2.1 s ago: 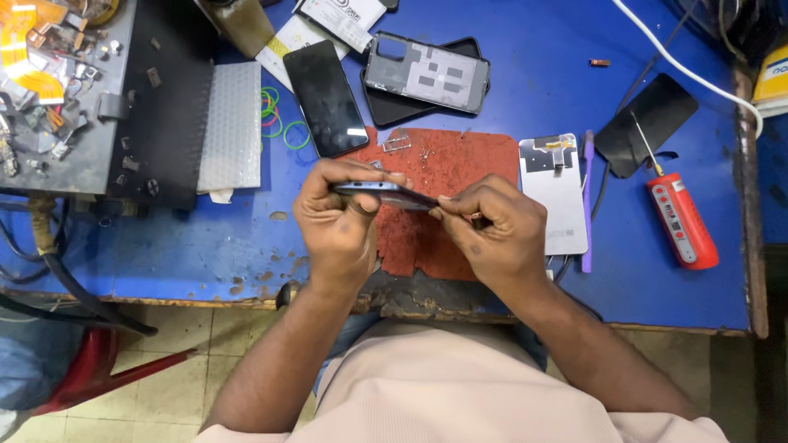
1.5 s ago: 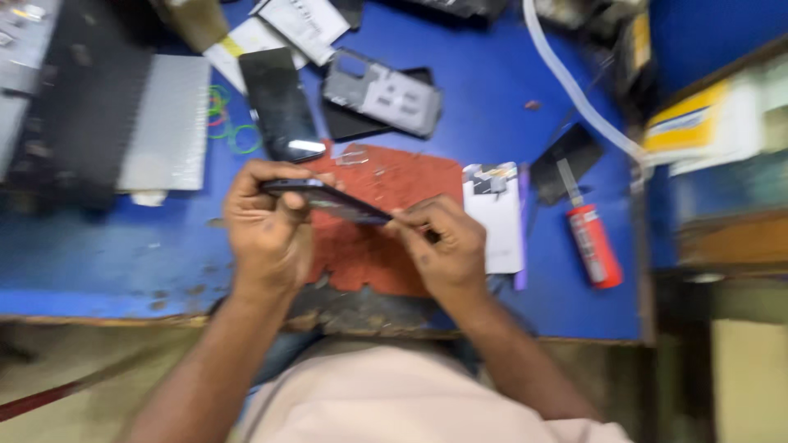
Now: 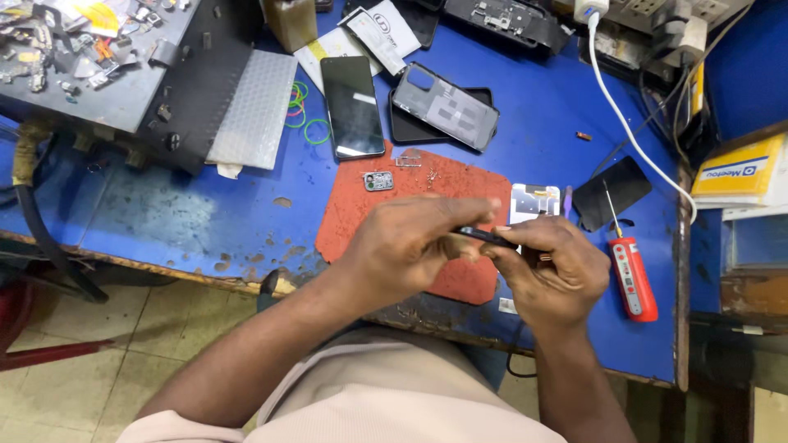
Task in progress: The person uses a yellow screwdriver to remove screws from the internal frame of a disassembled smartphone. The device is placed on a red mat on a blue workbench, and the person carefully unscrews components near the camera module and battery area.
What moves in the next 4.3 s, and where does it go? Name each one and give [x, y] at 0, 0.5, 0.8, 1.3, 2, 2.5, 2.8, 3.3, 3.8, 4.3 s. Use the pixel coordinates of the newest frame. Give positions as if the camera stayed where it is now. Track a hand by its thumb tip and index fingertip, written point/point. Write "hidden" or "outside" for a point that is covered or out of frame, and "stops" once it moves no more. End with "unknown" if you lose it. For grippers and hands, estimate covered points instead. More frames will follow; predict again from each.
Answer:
smartphone with exposed battery: [485, 236] [455, 229] [455, 236] [421, 239] [409, 231] [424, 232] [428, 234] [434, 205] [407, 191] [416, 202]
left hand: [468, 251]/[484, 204] [436, 250]/[420, 163] [430, 245]/[440, 220] [396, 242]/[407, 224] [400, 237]/[408, 220] [400, 235]/[407, 219] [406, 236]/[421, 212] [420, 233]/[430, 214] [406, 195]/[405, 156] [422, 216]/[432, 200]
right hand: [485, 248]/[509, 231] [529, 243]/[542, 225] [517, 243]/[536, 227] [460, 246]/[474, 233] [450, 237]/[457, 227] [463, 244]/[475, 226] [464, 241]/[476, 228] [464, 262]/[462, 262] [570, 239]/[576, 233] [483, 247]/[501, 217]

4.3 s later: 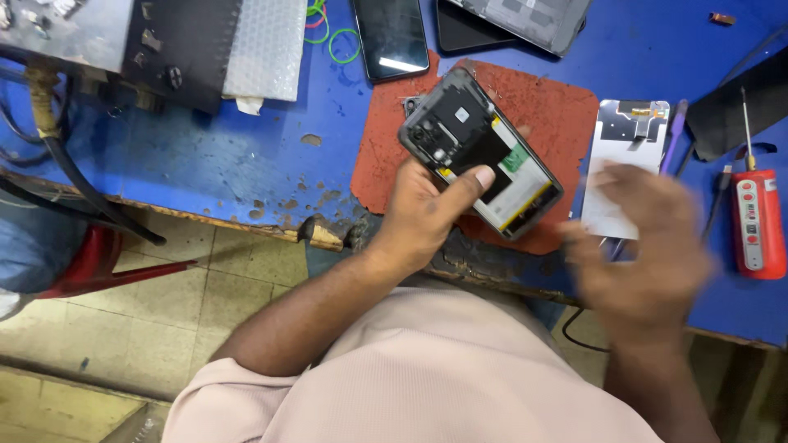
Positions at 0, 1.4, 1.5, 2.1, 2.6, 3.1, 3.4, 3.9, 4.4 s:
smartphone with exposed battery: [480, 154] [517, 203] [515, 205] [492, 177] [486, 190] [487, 190] [484, 188] [488, 197] [489, 210]
silver-backed phone display panel: [625, 164] [625, 164] [625, 164] [625, 164] [625, 164] [667, 168] [778, 148] outside outside
yellow screwdriver: hidden hidden hidden hidden hidden hidden [615, 194] [635, 184] [737, 307]
left hand: [486, 175]/[502, 151] [514, 159]/[508, 133] [510, 159]/[504, 134] [397, 131]/[391, 92] [457, 221]/[489, 151] [456, 221]/[490, 148] [454, 221]/[489, 146] [459, 226]/[495, 153] [714, 271]/[753, 234]
right hand: [565, 217]/[600, 183] [527, 233]/[535, 164] [526, 236]/[529, 169] [507, 201]/[502, 183] [518, 233]/[518, 218] [636, 200]/[688, 161] [740, 161]/[771, 149] [631, 196]/[667, 145] [723, 214]/[760, 201]

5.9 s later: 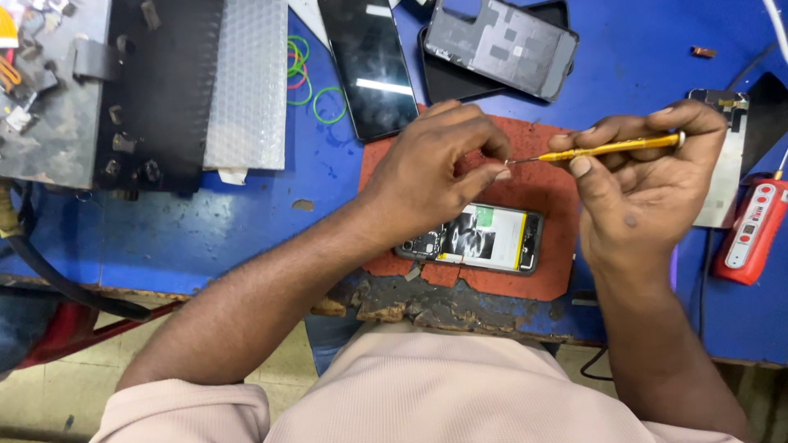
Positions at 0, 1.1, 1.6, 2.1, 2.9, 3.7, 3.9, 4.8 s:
yellow screwdriver: [603, 149] [571, 154] [587, 158] [585, 164] [592, 199] [582, 220] [573, 217] [673, 179]
left hand: [507, 175]/[497, 159] [468, 153]/[481, 136] [496, 176]/[489, 158] [496, 176]/[483, 162] [500, 238]/[515, 182] [486, 246]/[496, 201] [494, 240]/[504, 192] [456, 141]/[455, 144]
right hand: [578, 151]/[650, 128] [553, 159]/[606, 136] [570, 158]/[625, 149] [565, 165]/[622, 153] [571, 202]/[623, 173] [551, 221]/[582, 207] [565, 228]/[578, 219] [606, 198]/[659, 181]

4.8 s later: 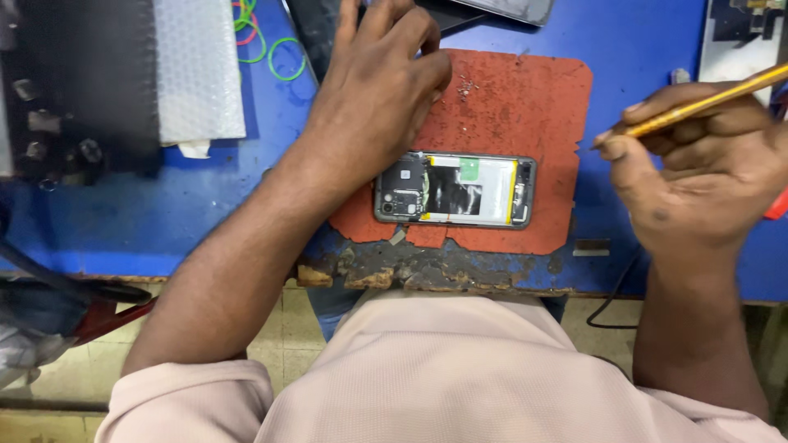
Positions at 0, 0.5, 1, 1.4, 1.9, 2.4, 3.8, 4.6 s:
yellow screwdriver: [699, 105] [584, 159] [582, 164] [583, 173] [584, 160] [579, 153] [646, 146] [607, 201]
left hand: [430, 84]/[429, 88] [437, 87]/[436, 78] [440, 82]/[441, 55] [491, 104]/[480, 116] [501, 105]/[490, 122] [506, 109]/[496, 121] [493, 103]/[502, 108] [447, 43]/[454, 56]
right hand: [614, 137]/[680, 110] [556, 161]/[609, 132] [552, 164]/[581, 150] [549, 164]/[584, 157] [550, 159]/[589, 137] [552, 163]/[582, 127] [596, 139]/[698, 132] [579, 197]/[636, 187]

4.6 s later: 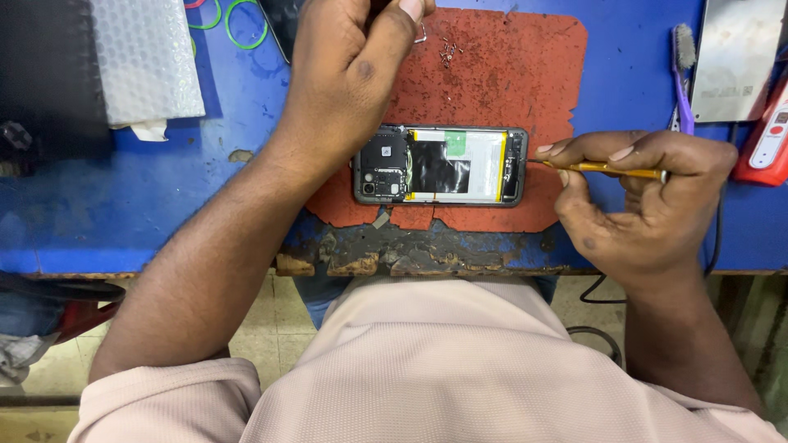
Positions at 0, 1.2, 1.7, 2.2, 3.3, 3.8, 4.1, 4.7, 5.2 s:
yellow screwdriver: [601, 169] [570, 168] [571, 170] [623, 148] [607, 175] [590, 185] [565, 184] [573, 178] [572, 175]
left hand: outside/[423, 13] [387, 48]/[391, 9] [489, 104]/[485, 81] [498, 122]/[493, 68] [503, 129]/[516, 54] [448, 22]/[439, 27] [432, 21]/[420, 22] [433, 45]/[437, 42] [433, 28]/[432, 10]
right hand: [571, 166]/[631, 151] [541, 171]/[572, 147] [540, 163]/[571, 154] [587, 143]/[681, 136] [577, 173]/[621, 160] [554, 176]/[588, 179] [547, 189]/[583, 173] [538, 187]/[568, 166] [542, 181]/[577, 162]

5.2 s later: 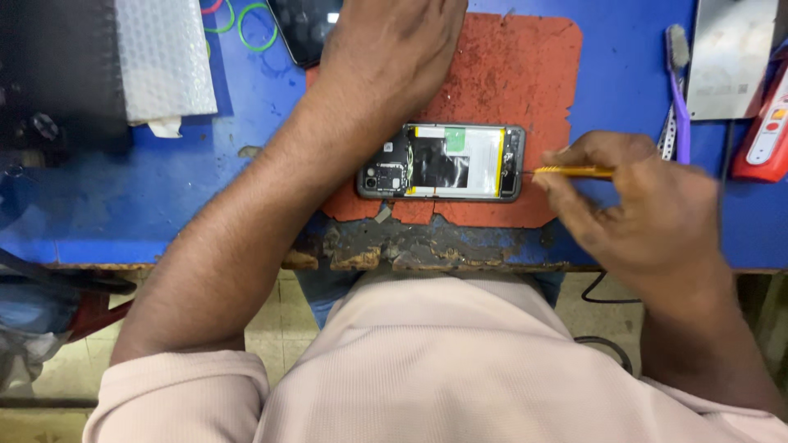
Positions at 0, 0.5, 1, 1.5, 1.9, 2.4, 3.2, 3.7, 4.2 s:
yellow screwdriver: [576, 171] [567, 169] [654, 123] [612, 115] [616, 121] [616, 123] [618, 119] [602, 173] [571, 206]
right hand: [546, 177]/[580, 158] [539, 175]/[564, 150] [603, 112]/[689, 118] [579, 100]/[660, 114] [579, 102]/[658, 116] [582, 106]/[658, 121] [570, 107]/[666, 109] [564, 169]/[628, 147] [541, 206]/[571, 218]

